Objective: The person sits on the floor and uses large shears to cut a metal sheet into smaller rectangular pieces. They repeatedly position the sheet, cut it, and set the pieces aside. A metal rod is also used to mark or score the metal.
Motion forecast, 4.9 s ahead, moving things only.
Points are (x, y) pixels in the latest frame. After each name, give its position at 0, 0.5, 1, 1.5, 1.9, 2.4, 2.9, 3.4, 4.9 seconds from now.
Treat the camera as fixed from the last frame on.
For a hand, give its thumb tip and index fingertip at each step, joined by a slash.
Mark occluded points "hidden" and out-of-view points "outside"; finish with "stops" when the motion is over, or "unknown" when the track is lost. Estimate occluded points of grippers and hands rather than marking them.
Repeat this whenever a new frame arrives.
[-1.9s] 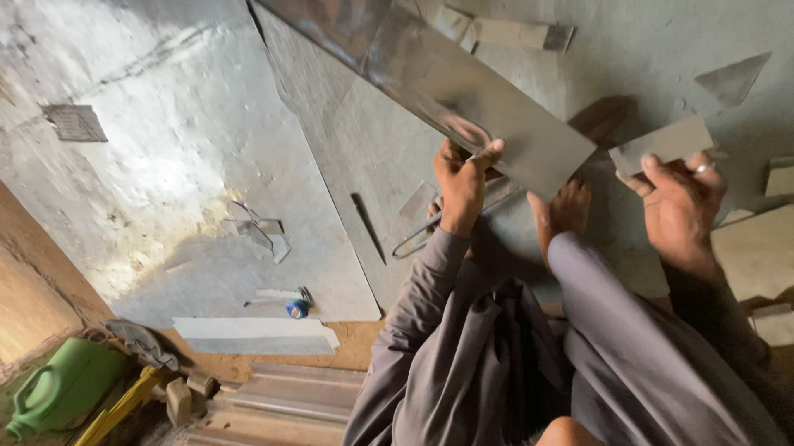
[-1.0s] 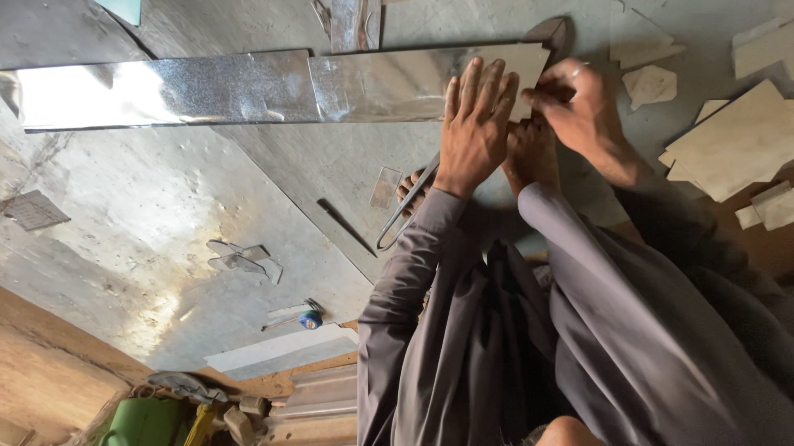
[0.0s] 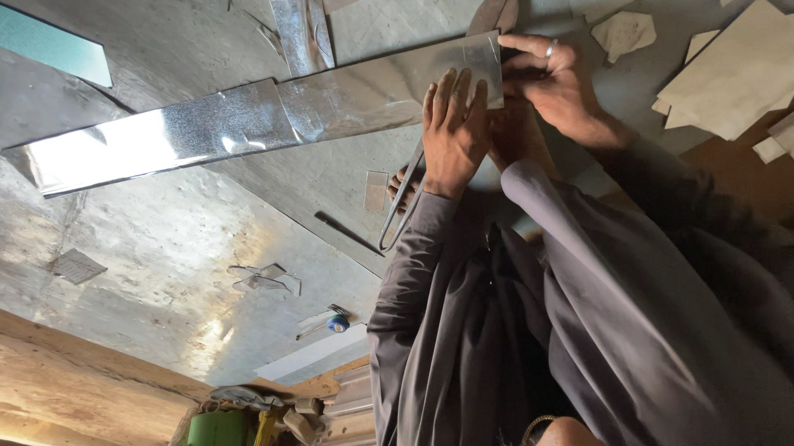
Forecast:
long shiny metal strip: (263, 115) (267, 117) (268, 113) (269, 114) (281, 94) (292, 49) (272, 56) (259, 69) (365, 58)
large metal shears: (416, 164) (416, 164) (416, 164) (416, 164) (421, 160) (415, 195) (429, 199) (442, 161) (449, 131)
small rectangular metal template: (484, 71) (484, 72) (488, 79) (496, 83) (546, 49) (445, 22) (476, 34) (478, 36) (499, 36)
left hand: (487, 115)/(482, 79) (491, 116)/(481, 83) (501, 118)/(485, 87) (498, 125)/(483, 88) (403, 224)/(402, 197) (424, 282)/(422, 271) (460, 283)/(455, 267) (452, 263)/(451, 240) (443, 248)/(425, 224)
right hand: (512, 86)/(500, 41) (521, 89)/(500, 42) (514, 95)/(505, 79) (507, 92)/(516, 84) (547, 54)/(557, 56) (517, 82)/(529, 90) (504, 53)/(501, 59) (492, 66)/(483, 47) (499, 70)/(496, 35)

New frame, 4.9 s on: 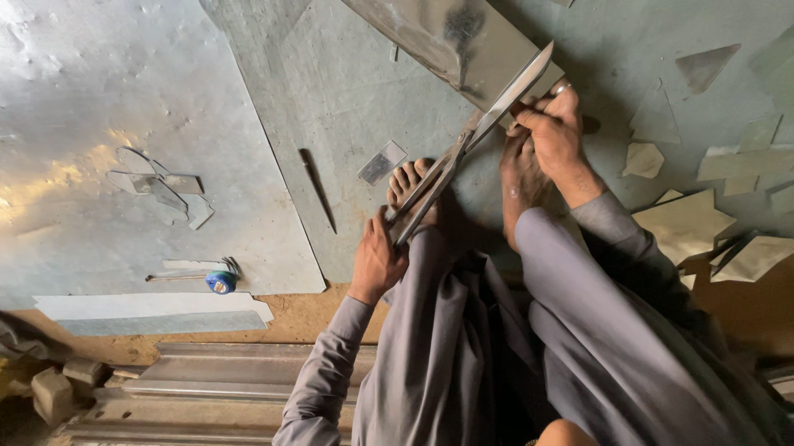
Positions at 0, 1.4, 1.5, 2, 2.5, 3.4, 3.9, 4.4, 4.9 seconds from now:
long shiny metal strip: (440, 31) outside outside outside outside outside outside outside outside
large metal shears: (469, 140) (533, 38) stops
small rectangular metal template: (536, 89) (489, 136) (493, 135) (422, 151) (466, 127) (532, 90) (534, 91) (530, 89) (520, 88)
rectangular metal piece: hidden (510, 137) (521, 123) (576, 50) stops
left hand: (400, 245)/(390, 216) (463, 156)/(459, 147) (486, 141)/(486, 143) (418, 162)/(413, 156) (457, 144)/(453, 134) (515, 126)/(533, 82) (529, 127)/(536, 88) (518, 118)/(534, 85) (496, 153)/(506, 110)
right hand: (522, 115)/(534, 87) (494, 157)/(531, 145) (509, 143)/(527, 119) (468, 77)/(512, 32) (516, 114)/(540, 91) (543, 107)/(560, 62) (542, 110)/(560, 66) (537, 109)/(550, 73) (513, 100)/(531, 82)

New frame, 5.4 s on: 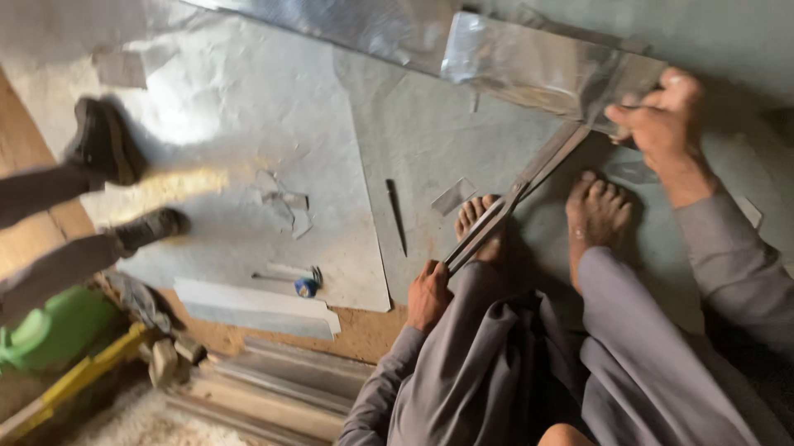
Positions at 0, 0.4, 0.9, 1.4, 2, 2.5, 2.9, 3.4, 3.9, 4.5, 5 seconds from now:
long shiny metal strip: (416, 31) (446, 81) (424, 94) (418, 102) (409, 119) (359, 47) (359, 47) (359, 47) (409, 50) (428, 66) (482, 62)
large metal shears: (519, 188) (497, 213) (517, 193) (517, 186) (524, 192) (525, 190) (509, 179) (573, 109) stops
small rectangular metal template: (629, 94) (574, 135) (578, 144) (574, 141) (581, 145) (581, 154) (539, 193) (478, 191) (471, 179) (554, 151) (561, 153)
rectangular metal piece: hidden hidden hidden hidden hidden hidden (538, 219) (632, 122) (638, 113) stops
left hand: (443, 283)/(444, 274) (445, 307)/(446, 290) (448, 293)/(458, 271) (459, 280)/(444, 256) (455, 268)/(441, 270) (459, 264)/(444, 264) (476, 226)/(465, 225) (474, 196)/(471, 199) (466, 188)/(464, 176) (541, 166)/(541, 134) (549, 183)/(562, 144)
right hand: (612, 108)/(634, 95) (566, 150)/(594, 142) (569, 164)/(577, 145) (563, 165)/(571, 146) (566, 168)/(590, 141) (573, 166)/(587, 146) (537, 209)/(558, 196) (635, 131)/(665, 115) (537, 151)/(558, 123) (573, 163)/(591, 140) (573, 166)/(586, 135)

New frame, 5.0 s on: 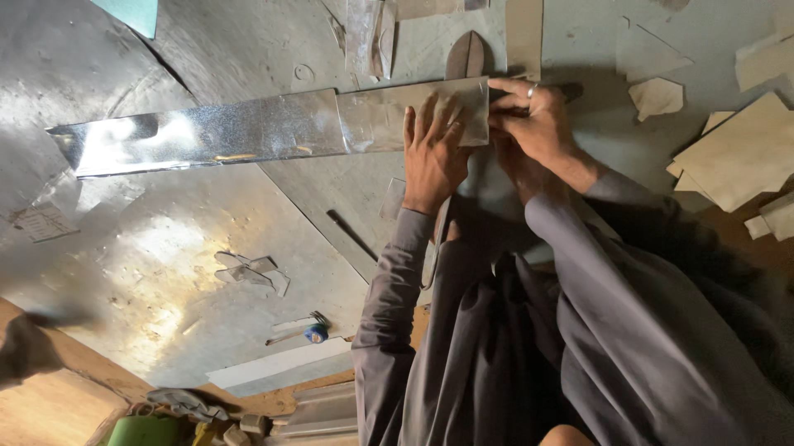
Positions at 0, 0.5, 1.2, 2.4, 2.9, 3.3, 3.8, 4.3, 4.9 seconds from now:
long shiny metal strip: (279, 126) (278, 123) (269, 126) (218, 156) (210, 174) (230, 181) (222, 198) (216, 207) (221, 208)
large metal shears: (466, 62) (466, 62) (466, 62) (445, 150) (441, 181) (434, 180) (429, 178) (430, 179) (427, 187)
small rectangular metal template: (471, 111) (471, 107) (472, 102) (481, 77) (465, 88) (474, 95) stops
left hand: (474, 146)/(466, 104) (470, 146)/(468, 101) (471, 139)/(468, 98) (429, 274)/(424, 253) (440, 301)/(435, 289) (442, 287)/(436, 267) (438, 281)/(434, 264) (443, 272)/(425, 271) (442, 266)/(428, 276)
right hand: (491, 117)/(489, 81) (497, 116)/(489, 82) (493, 113)/(476, 93) (485, 96)/(491, 78) (470, 109)/(483, 91) (475, 121)/(469, 97) (471, 123)/(461, 99) (470, 127)/(461, 102) (472, 126)/(474, 99)

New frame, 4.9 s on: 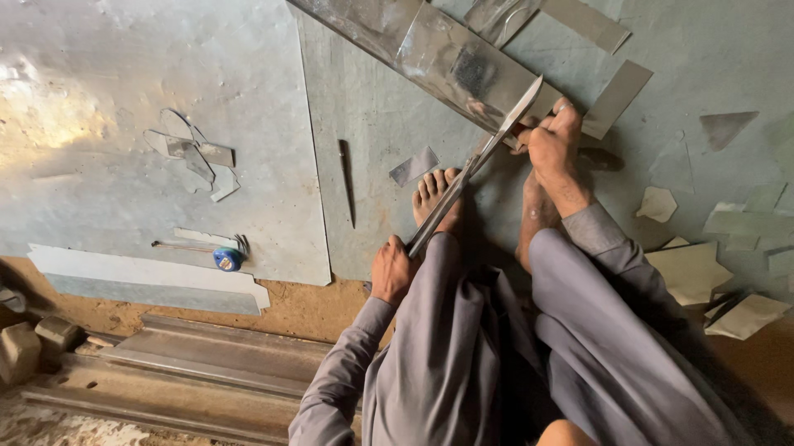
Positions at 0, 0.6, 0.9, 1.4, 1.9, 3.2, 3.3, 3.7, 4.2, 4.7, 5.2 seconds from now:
long shiny metal strip: (397, 35) (394, 44) (385, 40) outside outside (397, 15) (404, 16) (435, 13) (424, 21) (406, 24) (393, 27)
large metal shears: (474, 164) (481, 163) (484, 160) (487, 151) (565, 79) stops
small rectangular metal template: (537, 109) (544, 111) (544, 118) (549, 130) (504, 174) (482, 153) (509, 136) (534, 125) (530, 128) stops
rectangular metal piece: hidden hidden hidden hidden (528, 183) (619, 100) stops
left hand: (420, 247)/(399, 252) (416, 249)/(400, 249) (417, 242)/(407, 248) (413, 233)/(402, 235) (498, 172)/(492, 173) (476, 161)/(471, 151) (497, 146)/(493, 133) (520, 161)/(536, 114) (511, 160)/(535, 123) (511, 160)/(535, 126) (520, 162)/(543, 121)
right hand: (525, 134)/(541, 112) (533, 134)/(544, 109) (531, 137)/(545, 114) (532, 146)/(551, 130) (523, 181)/(559, 191) (530, 141)/(551, 114) (533, 138)/(560, 109) (539, 149)/(561, 121) (539, 147)/(552, 117) (538, 157)/(549, 125) (523, 146)/(535, 137)

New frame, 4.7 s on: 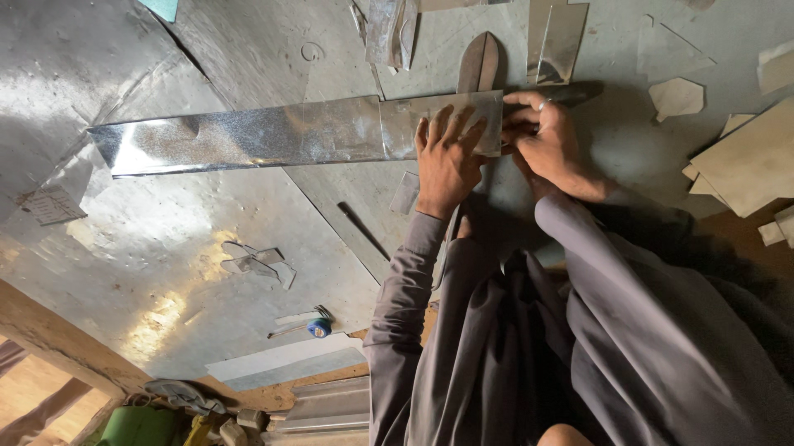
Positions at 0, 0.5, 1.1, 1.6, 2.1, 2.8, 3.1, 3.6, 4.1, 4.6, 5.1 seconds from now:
long shiny metal strip: (295, 133) (295, 134) (273, 98) (314, 85) (332, 102) (341, 109) (357, 113) (338, 98) (210, 86) stops
large metal shears: (478, 74) (478, 74) (441, 176) (454, 194) (450, 164) (450, 166) (452, 171) (452, 159) (437, 148) (441, 130) (441, 130)
small rectangular metal template: (485, 123) (490, 122) (492, 66) (493, 54) (492, 82) (483, 93) (486, 93) (482, 87) (480, 147) (448, 174) (436, 170)
rectangular metal piece: (562, 43) (562, 43) (562, 43) (562, 43) (562, 43) (562, 43) (562, 43) (562, 43) (562, 43) (562, 43) (537, 71)
rectangular metal piece: hidden hidden hidden hidden hidden hidden hidden hidden (485, 163) (466, 173) (459, 170)
left hand: (482, 160)/(484, 120) (488, 158)/(484, 116) (431, 294)/(427, 290) (447, 288)/(440, 275) (448, 271)/(442, 251) (445, 267)/(428, 261) (439, 258)/(426, 265) (442, 249)/(426, 257) (426, 230)/(412, 234) (447, 171)/(447, 170) (436, 169)/(439, 163)
right hand: (515, 138)/(509, 104) (499, 133)/(506, 119) (497, 79)/(509, 69) (497, 77)/(515, 62) (496, 114)/(488, 99) (482, 121)/(475, 100) (481, 123)/(478, 102) (479, 112)/(486, 91) (473, 170)/(489, 152) (499, 118)/(514, 118) (530, 74)/(541, 63)

